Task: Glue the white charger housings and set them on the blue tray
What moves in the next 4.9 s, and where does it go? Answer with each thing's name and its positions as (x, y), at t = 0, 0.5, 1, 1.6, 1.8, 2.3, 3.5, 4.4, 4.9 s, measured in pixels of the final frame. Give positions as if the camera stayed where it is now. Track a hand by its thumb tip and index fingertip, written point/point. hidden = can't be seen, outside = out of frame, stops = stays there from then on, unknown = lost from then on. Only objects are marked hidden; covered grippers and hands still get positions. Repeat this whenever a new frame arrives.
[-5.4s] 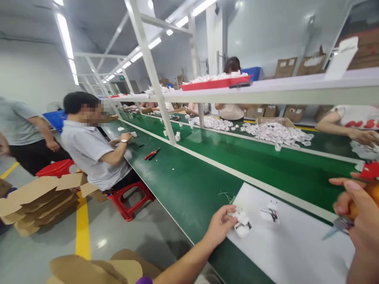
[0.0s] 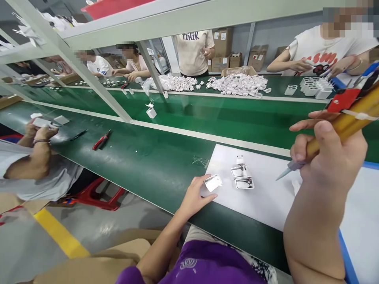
gold glue dispenser: (349, 122) (350, 118) (344, 122) (340, 123) (338, 119) (339, 122) (345, 118) (345, 120) (343, 116)
left hand: (213, 194)/(212, 177) (208, 179)/(209, 175) (236, 195)/(235, 180) (249, 197)/(247, 179) (250, 197)/(248, 179) (266, 201)/(258, 184) (233, 182)/(229, 174) (270, 196)/(261, 186) (240, 177)/(232, 168)
right hand: (316, 125)/(314, 117) (317, 123)/(313, 116) (315, 135)/(300, 121) (311, 132)/(293, 140) (313, 133)/(294, 130) (314, 135)/(294, 131) (336, 122)/(311, 115) (325, 132)/(302, 139) (340, 125)/(308, 115)

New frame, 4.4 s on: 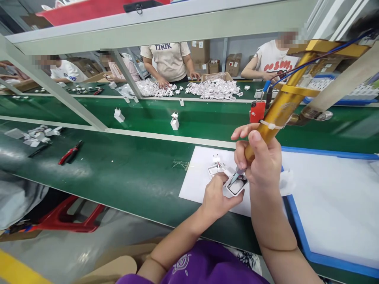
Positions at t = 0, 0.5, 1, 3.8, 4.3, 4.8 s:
gold glue dispenser: (274, 121) (275, 118) hidden outside stops
white charger housing: (215, 168) (215, 168) (215, 168) hidden outside outside
white charger housing: (221, 180) (221, 180) (221, 180) hidden (363, 205) outside
white charger housing: (236, 185) (209, 172) (205, 160) hidden (372, 198) outside
left hand: (239, 190)/(230, 182) (214, 176)/(207, 169) (209, 165)/(203, 160) unknown
right hand: (251, 132)/(243, 138) (262, 126)/(246, 119) unknown

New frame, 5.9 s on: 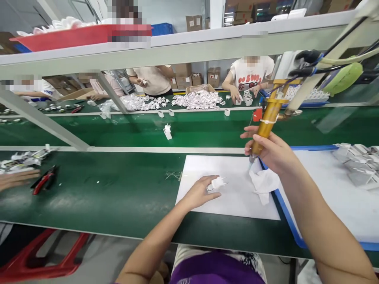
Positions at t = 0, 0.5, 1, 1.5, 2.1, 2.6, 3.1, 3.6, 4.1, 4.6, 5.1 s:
gold glue dispenser: (266, 124) (257, 129) (263, 125) (264, 125) (260, 126) (259, 127) (267, 118) (269, 112) (258, 123) (256, 128) (257, 132)
white charger housing: (217, 183) (211, 183) (223, 186) (230, 184) (237, 183) (239, 182) (226, 173) stops
white charger housing: (168, 133) (168, 133) (168, 133) (168, 133) (168, 133) (168, 133) (168, 133) (214, 128) (210, 188) (206, 193) (221, 191)
left hand: (218, 194)/(220, 177) (212, 187)/(212, 179) (226, 194)/(221, 181) (232, 195)/(226, 183) (239, 193)/(232, 184) (244, 190)/(234, 182) (223, 178)/(223, 168) (216, 134)/(210, 126) (204, 204)/(214, 183) (199, 194)/(202, 189) (220, 200)/(217, 189)
right hand: (254, 136)/(248, 129) (240, 140)/(234, 135) (238, 140)/(231, 137) (240, 138)/(233, 142) (239, 139)/(231, 139) (241, 140)/(234, 141) (256, 129)/(244, 125) (251, 131)/(243, 125) (248, 134)/(239, 128) (246, 137)/(238, 130) (239, 142)/(231, 138)

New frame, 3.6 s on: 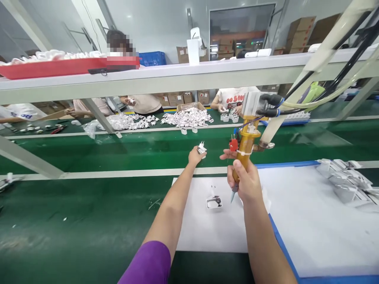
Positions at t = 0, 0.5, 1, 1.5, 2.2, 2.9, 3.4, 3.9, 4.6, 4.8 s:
gold glue dispenser: (245, 150) (239, 158) (237, 162) (234, 168) (236, 167) (235, 167) (238, 161) (255, 149) (259, 147) (259, 148)
white charger housing: (214, 202) (214, 202) (214, 202) (214, 202) (214, 202) (214, 202) (214, 202) (214, 202) (205, 201) (188, 204)
white charger housing: (201, 150) (189, 233) (185, 242) (198, 248) (207, 249) (202, 270) (201, 243) (198, 206) (197, 207) (194, 202)
left hand: (206, 152)/(200, 145) (193, 241)/(203, 212) (187, 228)/(190, 219) (210, 235)/(207, 220) (217, 230)/(212, 212) (233, 225)/(222, 217) (217, 224)/(211, 212) (208, 196)/(203, 190) (215, 201)/(207, 183) (184, 190)/(199, 180)
right hand: (235, 159)/(227, 151) (230, 165)/(222, 157) (228, 169)/(221, 160) (220, 176)/(213, 170) (220, 176)/(217, 178) (222, 177)/(218, 177) (234, 169)/(219, 160) (243, 154)/(239, 151) (243, 153)/(243, 149) (244, 153)/(244, 149)

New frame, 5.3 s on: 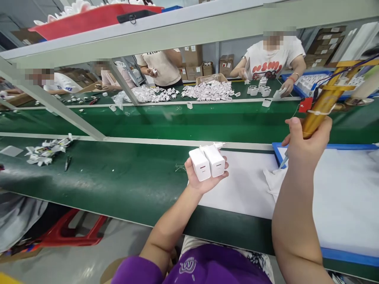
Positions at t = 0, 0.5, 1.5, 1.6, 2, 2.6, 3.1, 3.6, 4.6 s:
gold glue dispenser: (320, 111) (340, 112) (366, 111) stops
white charger housing: (200, 164) (204, 166) (236, 160) (237, 159) (252, 183) (362, 165) (351, 145) (359, 146) (359, 146)
white charger housing: (214, 160) (218, 159) (226, 160) (227, 160) (256, 171) outside (371, 144) outside outside
left hand: (187, 153)/(221, 152) (197, 155)/(221, 150) (226, 165)/(230, 168) (225, 165)/(230, 166) (225, 162)/(225, 155) (227, 166)/(229, 162) (226, 168)/(230, 165) (228, 170)/(229, 168) (213, 156)/(215, 159)
right hand: (294, 118)/(305, 117) (299, 128)/(354, 109) (229, 165)/(242, 149) (229, 165)/(242, 149) (248, 188)/(261, 158) (353, 162)/(374, 155) (340, 140)/(363, 138) unknown

